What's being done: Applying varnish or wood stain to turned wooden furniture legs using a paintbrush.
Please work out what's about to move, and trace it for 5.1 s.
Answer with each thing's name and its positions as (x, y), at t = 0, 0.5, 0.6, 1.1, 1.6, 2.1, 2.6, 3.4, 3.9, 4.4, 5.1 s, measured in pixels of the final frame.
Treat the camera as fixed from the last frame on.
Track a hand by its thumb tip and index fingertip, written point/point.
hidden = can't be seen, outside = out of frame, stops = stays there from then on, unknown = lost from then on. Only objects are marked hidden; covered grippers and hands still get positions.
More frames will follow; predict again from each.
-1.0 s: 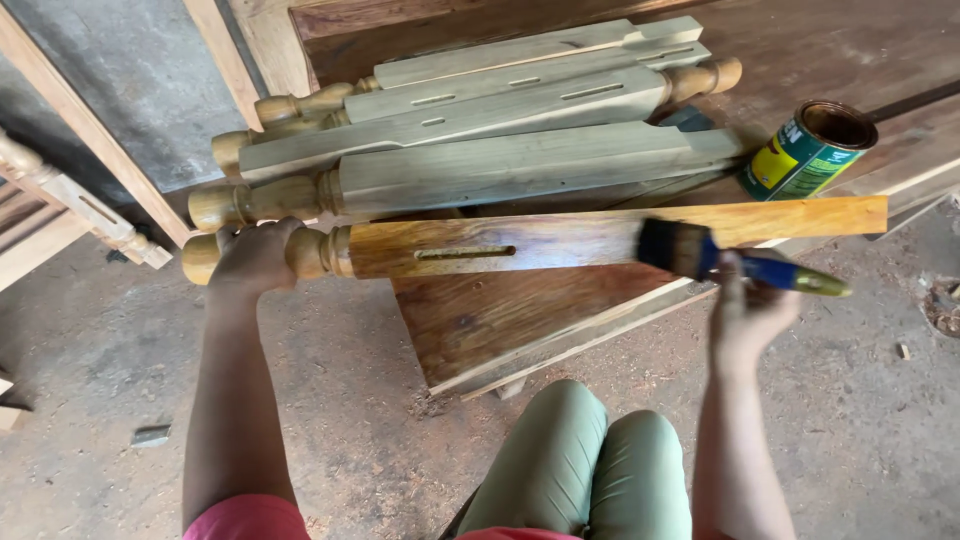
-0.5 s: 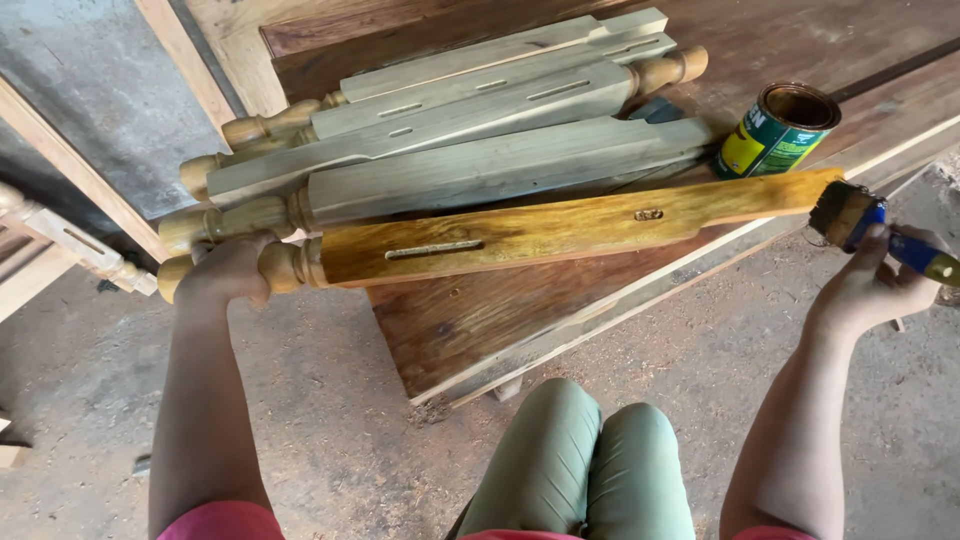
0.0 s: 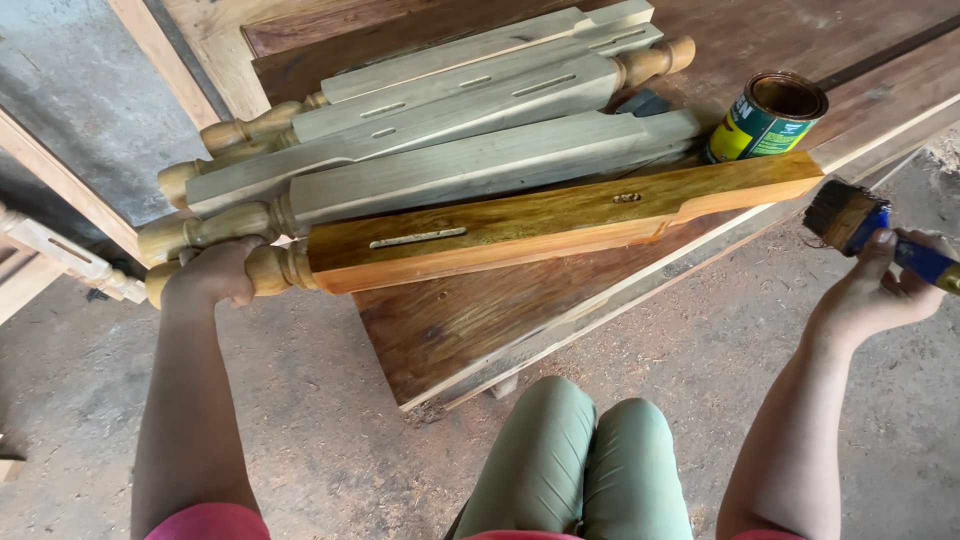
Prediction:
varnished turned wooden leg: (489, 237) (486, 241) (487, 241) (512, 223) (487, 241) (476, 241) stops
blue-handled paintbrush: (885, 241) (835, 172) (784, 174) (703, 200) (857, 246) (903, 270) (901, 257) (764, 171) (763, 153) (939, 117) (828, 73)
left hand: (230, 301)/(261, 243) (236, 293)/(260, 242) (238, 291)/(259, 241) (257, 276)/(261, 233) (244, 318)/(250, 265) (254, 296)/(251, 248) (252, 295)/(235, 252) (248, 284)/(239, 251) (250, 287)/(237, 248) (250, 281)/(238, 250) (256, 278)/(242, 247)
right hand: (889, 245)/(913, 238) (830, 181)/(844, 177) (795, 177)/(802, 177) (686, 198)/(691, 195) (883, 249)/(885, 248) (939, 265)/(951, 272) (917, 259)/(951, 260) (767, 166)/(791, 153) (769, 145)/(795, 125) outside/(959, 95) (839, 57)/(875, 32)

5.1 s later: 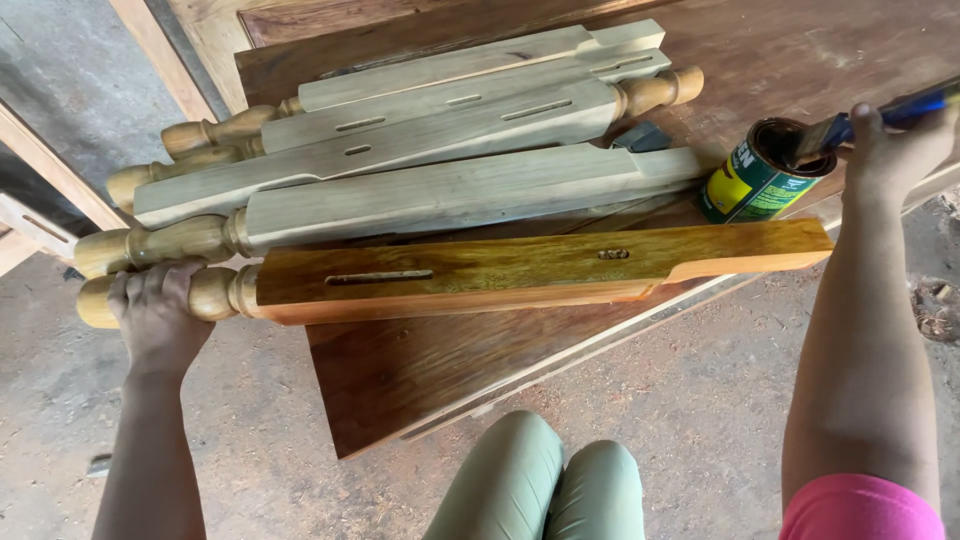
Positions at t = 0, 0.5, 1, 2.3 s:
varnished turned wooden leg: (456, 274) (461, 273) (459, 273) (488, 270)
blue-handled paintbrush: (855, 127) (831, 137) (837, 147) (837, 147)
left hand: (214, 304)/(198, 272) (217, 299)/(201, 275) (219, 296)/(198, 278) (155, 291)/(173, 279)
right hand: (869, 114)/(913, 92) (850, 111)/(870, 102) (921, 141)/(937, 129) (871, 237)/(823, 242)

